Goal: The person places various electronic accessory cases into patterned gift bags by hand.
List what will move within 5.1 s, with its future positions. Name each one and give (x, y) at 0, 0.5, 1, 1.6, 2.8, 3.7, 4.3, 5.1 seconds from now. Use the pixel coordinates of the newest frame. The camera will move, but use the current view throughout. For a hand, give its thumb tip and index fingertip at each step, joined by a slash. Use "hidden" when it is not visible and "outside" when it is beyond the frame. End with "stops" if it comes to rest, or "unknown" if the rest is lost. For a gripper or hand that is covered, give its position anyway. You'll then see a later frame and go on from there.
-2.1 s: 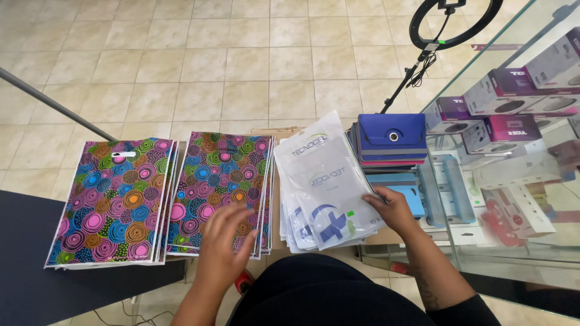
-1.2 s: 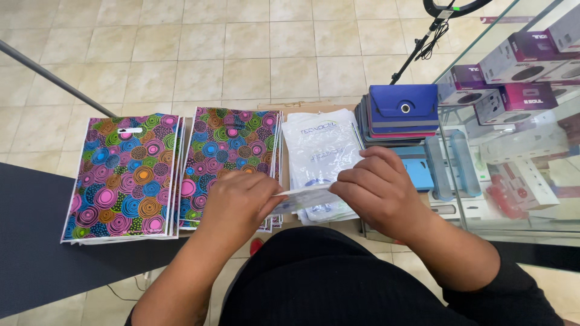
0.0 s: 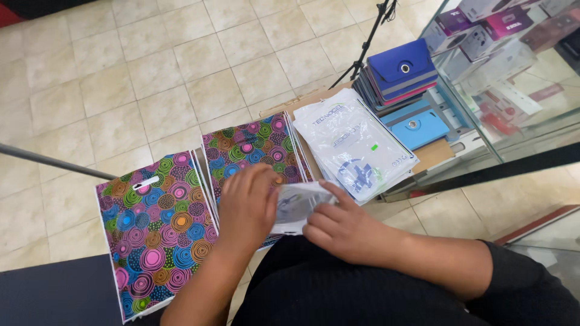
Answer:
white Tecnocel zip pouch: (299, 206) (310, 203) (337, 214) (338, 207) (387, 206) (373, 206) (369, 209) (356, 221)
light blue tablet case: (414, 126) (414, 126) (406, 130) (429, 126) (362, 213) (352, 213) hidden hidden
left hand: (271, 186)/(270, 186) (259, 221)/(268, 215) (286, 234)/(300, 222) (290, 231)/(310, 215) (355, 236)/(360, 229) (346, 233)/(350, 224) (350, 232)/(357, 223) (358, 230)/(341, 208)
right hand: (310, 228)/(314, 233) (356, 202)/(360, 199) (428, 129)/(430, 146) (446, 136)/(463, 129) (414, 195)/(408, 188) (394, 191)/(393, 190) (384, 202)/(382, 199) (377, 212)/(373, 210)

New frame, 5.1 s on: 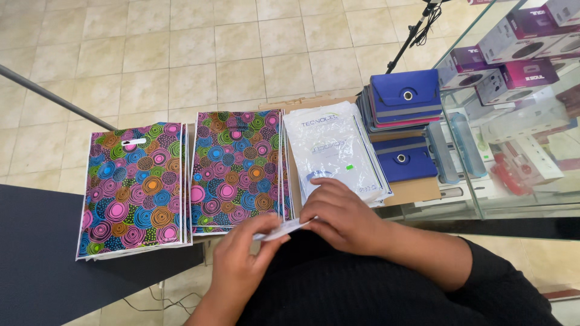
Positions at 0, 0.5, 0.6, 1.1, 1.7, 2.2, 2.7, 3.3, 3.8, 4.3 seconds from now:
white Tecnocel zip pouch: (285, 229) (287, 234) (286, 235) (292, 235) (316, 231) (345, 179) (410, 159) (402, 158) (405, 153) (434, 146)
light blue tablet case: hidden hidden hidden hidden hidden (333, 202) (386, 187) (375, 179) (375, 183) (398, 173)
colorful circle-patterned gift bag: (237, 169) (237, 169) (237, 169) (237, 169) (237, 169) (237, 169) (232, 166) (277, 181) (279, 180) (284, 183)
left hand: (288, 239)/(276, 213) (281, 235)/(277, 238) (287, 238)/(281, 239) (296, 246)/(290, 250) (280, 249)/(269, 248) (268, 173)/(273, 148) (260, 190)/(254, 175) (286, 242)/(283, 206) (334, 181)/(326, 184) (330, 181)/(328, 183)
right hand: (305, 226)/(303, 224) (298, 240)/(295, 226) (300, 230)/(301, 228) (304, 238)/(306, 238) (366, 227)/(378, 223) (347, 218)/(344, 205) (396, 197)/(400, 198) (384, 184)/(385, 187) (384, 195)/(394, 189) (406, 194)/(423, 181)

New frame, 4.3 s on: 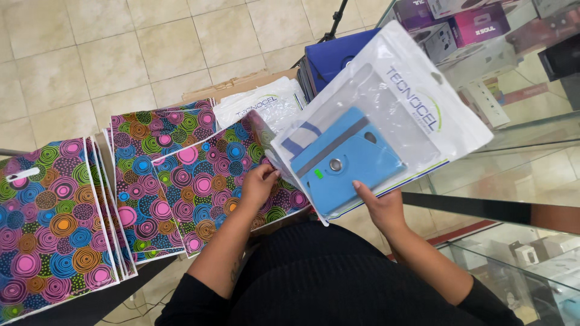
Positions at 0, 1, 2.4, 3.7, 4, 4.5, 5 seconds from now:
white Tecnocel zip pouch: (381, 127) (360, 110) (333, 109) (177, 130) (224, 155) hidden hidden
light blue tablet case: (346, 161) (320, 149) (292, 154) (230, 173) (248, 193) hidden hidden
colorful circle-patterned gift bag: (227, 186) (235, 181) (232, 199) (237, 241) (223, 246) (182, 247) (33, 296)
left hand: (279, 173)/(278, 174) (275, 180)/(275, 184) (254, 192)/(248, 169) (165, 220)/(172, 209) (124, 244)/(139, 239) (26, 265)/(48, 243) (168, 246)/(199, 233)
right hand: (355, 185)/(372, 165) (325, 181)/(338, 160) (307, 186)/(321, 158) (295, 198)/(293, 180) (319, 172)/(305, 184) (277, 203)/(270, 203) (81, 247)/(58, 235)

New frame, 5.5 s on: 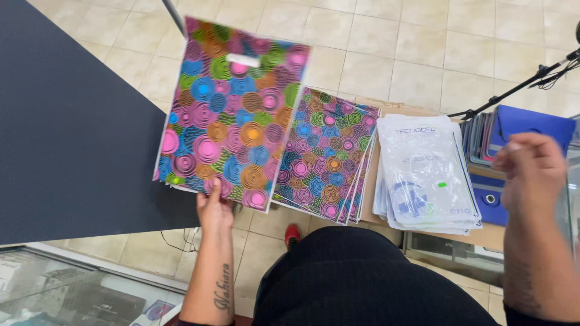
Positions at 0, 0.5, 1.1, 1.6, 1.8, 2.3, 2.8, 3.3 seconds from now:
colorful circle-patterned gift bag: (234, 116) (223, 137) (273, 123) stops
white Tecnocel zip pouch: (426, 172) (437, 172) (478, 170) (518, 193) (528, 192) (572, 231) (528, 238) (441, 215)
left hand: (219, 179)/(213, 182) (182, 187)/(165, 194) (306, 173)/(302, 156) (417, 166)/(409, 149) (427, 178)/(419, 173) (510, 225)/(498, 219) (511, 245)/(510, 237) (433, 184)/(431, 185)
right hand: (521, 143)/(529, 137) (450, 200)/(475, 193) (483, 207)/(476, 195) (522, 208)/(516, 201) (553, 208)/(556, 197) outside outside/(569, 249) (455, 254)/(443, 245)

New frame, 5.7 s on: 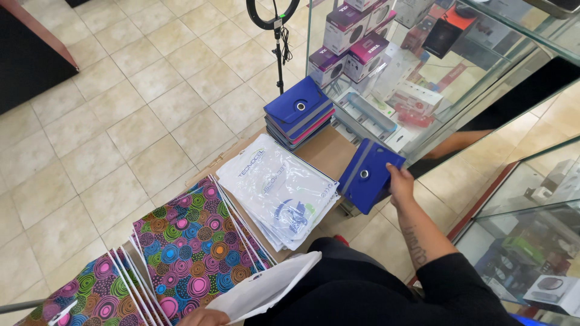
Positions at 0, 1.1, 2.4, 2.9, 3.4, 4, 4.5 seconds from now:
white Tecnocel zip pouch: (267, 288) (293, 265) (268, 259) (272, 269) (260, 290) (251, 309) (252, 308)
dark blue tablet case: (370, 176) (276, 249) (256, 272) (256, 290) (245, 315) outside hidden
left hand: (226, 324)/(227, 319) (253, 303)/(261, 296) (230, 305)/(232, 294) (237, 314)/(239, 305) outside/(236, 325) outside (243, 325)/(245, 315)
right hand: (388, 161)/(389, 162) (337, 208)/(323, 189) (304, 235)/(301, 229) (297, 251)/(292, 244) (284, 266)/(277, 265) (267, 291)/(266, 288) (260, 305)/(256, 297)

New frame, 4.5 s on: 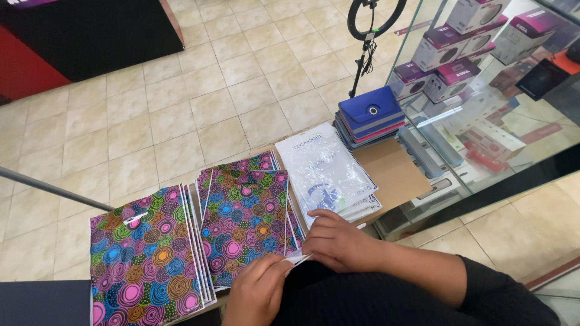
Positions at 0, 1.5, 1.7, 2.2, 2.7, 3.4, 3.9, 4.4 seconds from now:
white Tecnocel zip pouch: (297, 259) (291, 260) (298, 249) (304, 231) (394, 188) (396, 198) (384, 198) (389, 177)
dark blue tablet case: hidden hidden hidden (291, 241) (370, 201) (372, 209) (361, 218) (362, 198)
colorful circle-patterned gift bag: (245, 222) (245, 222) (245, 222) (245, 222) (245, 225) (266, 215) (262, 220) (273, 212)
left hand: (285, 271)/(290, 264) (303, 266)/(291, 261) (293, 258)/(285, 261) (255, 213)/(255, 209) (290, 220)/(272, 202) (302, 251)/(306, 240) (315, 212)/(309, 213) (312, 211)/(307, 212)
right hand: (306, 258)/(303, 251) (304, 252)/(302, 253) (303, 254)/(300, 241) (324, 253)/(315, 232) (387, 208)/(386, 208) (388, 215)/(389, 214) (380, 228)/(383, 221) (385, 211)/(391, 201)

